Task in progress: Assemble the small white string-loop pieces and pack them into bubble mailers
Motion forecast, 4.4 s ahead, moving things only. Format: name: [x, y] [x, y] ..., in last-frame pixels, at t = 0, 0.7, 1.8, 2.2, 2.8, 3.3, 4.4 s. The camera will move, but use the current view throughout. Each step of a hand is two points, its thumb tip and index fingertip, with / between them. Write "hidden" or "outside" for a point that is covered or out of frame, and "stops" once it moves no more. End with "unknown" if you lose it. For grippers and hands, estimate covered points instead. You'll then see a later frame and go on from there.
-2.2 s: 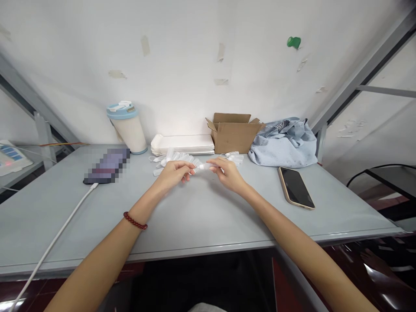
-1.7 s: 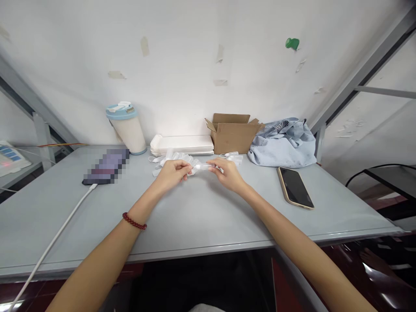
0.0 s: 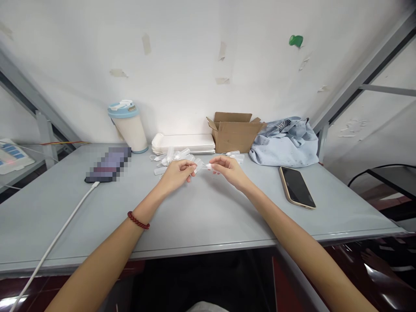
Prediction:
small white string-loop piece: [212, 166] [210, 168] [209, 169] [209, 169] [209, 169] [209, 169] [205, 176]
left hand: [199, 166]/[198, 169] [200, 168]/[199, 173] [201, 167]/[199, 173] [201, 168]/[199, 174] [201, 167]/[199, 174] [202, 168]/[199, 175] [205, 179]/[202, 182]
right hand: [211, 165]/[210, 165] [209, 167]/[209, 168] [208, 169]/[208, 169] [209, 168]/[208, 168] [209, 168]/[208, 168] [209, 168]/[208, 168] [206, 175]/[205, 174]

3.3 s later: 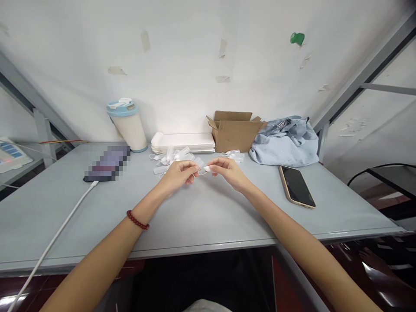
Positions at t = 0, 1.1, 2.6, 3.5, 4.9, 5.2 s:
small white string-loop piece: [209, 168] [205, 175] [199, 161] stops
small white string-loop piece: hidden hidden [231, 160] [223, 158] [210, 165] [211, 165]
left hand: [201, 167]/[199, 174] [205, 178]/[202, 181] [191, 165]/[190, 171] [195, 166]/[193, 167] [201, 164]/[201, 171] [202, 165]/[201, 171]
right hand: [209, 167]/[208, 167] [206, 174]/[205, 174] [235, 163]/[231, 157] [222, 160]/[222, 163] [214, 158]/[218, 173] [214, 159]/[218, 173]

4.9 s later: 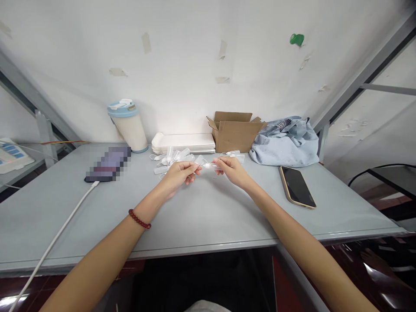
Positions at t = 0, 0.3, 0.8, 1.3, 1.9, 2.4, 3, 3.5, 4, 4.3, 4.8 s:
small white string-loop piece: [211, 166] [211, 166] [211, 168] [211, 173] [210, 174] [213, 166] [210, 175] [209, 162] [211, 172] stops
small white string-loop piece: hidden hidden hidden hidden hidden hidden hidden hidden [235, 158] [230, 160] [214, 165]
left hand: [201, 165]/[201, 171] [202, 165]/[201, 172] [203, 168]/[202, 174] [204, 173]/[203, 180] [206, 174]/[203, 182] [204, 163]/[206, 174] [205, 173]/[201, 181] [201, 166]/[198, 174] [188, 157]/[185, 169] [195, 161]/[190, 172] [200, 165]/[198, 173]
right hand: [215, 159]/[218, 173] [214, 160]/[218, 174] [214, 161]/[220, 174] [213, 164]/[214, 175] [213, 166]/[212, 176] [216, 158]/[215, 169] [212, 165]/[211, 175] [226, 150]/[224, 157] [236, 163]/[233, 157] [230, 162]/[229, 159] [217, 161]/[214, 166]

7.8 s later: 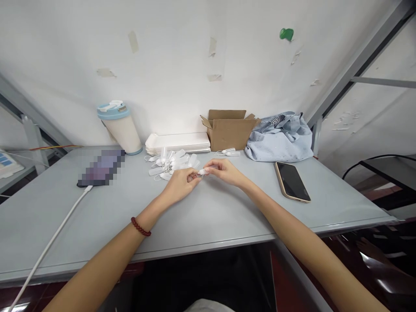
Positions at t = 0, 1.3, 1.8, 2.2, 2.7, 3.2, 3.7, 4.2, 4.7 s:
small white string-loop piece: hidden [232, 154] [233, 156] [223, 156] [209, 165] [208, 169] [207, 170] stops
left hand: [201, 179]/[200, 179] [191, 172]/[190, 174] [191, 169]/[190, 172] [192, 168]/[192, 170] [197, 168]/[196, 174] stops
right hand: [205, 169]/[203, 172] [231, 157]/[230, 151] [236, 159]/[232, 155] [222, 156]/[220, 161] [210, 163]/[212, 171] [207, 165]/[209, 174] [207, 166]/[209, 175] stops

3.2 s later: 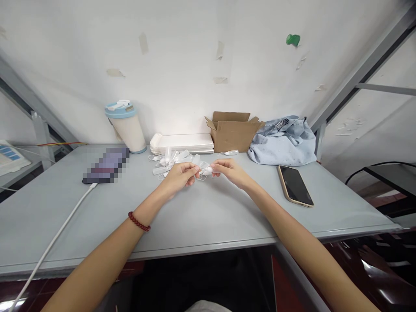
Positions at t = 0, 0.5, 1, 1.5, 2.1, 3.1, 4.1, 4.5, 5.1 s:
small white string-loop piece: [212, 170] [210, 171] [211, 171] [209, 172] [207, 174] [209, 173] [203, 168] [203, 168] hidden
small white string-loop piece: [231, 153] [231, 153] [231, 153] [231, 153] [231, 153] [231, 153] [232, 157] [228, 157] [213, 161]
right hand: [211, 166]/[213, 175] [211, 167]/[212, 176] [211, 166]/[212, 176] [208, 168]/[210, 176] [206, 169]/[206, 173] [209, 165]/[210, 171] [235, 160]/[232, 156] [225, 158]/[223, 156] [213, 162]/[210, 160]

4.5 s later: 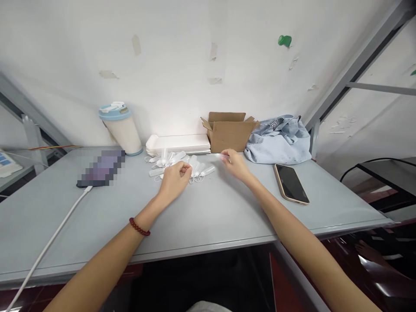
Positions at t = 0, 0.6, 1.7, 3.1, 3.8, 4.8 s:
small white string-loop piece: [225, 157] [209, 162] [205, 165] stops
right hand: [222, 158]/[220, 156] [209, 162]/[207, 160] [207, 164]/[203, 166] [207, 163]/[203, 165] [207, 165]/[203, 166] [207, 166]/[202, 168]

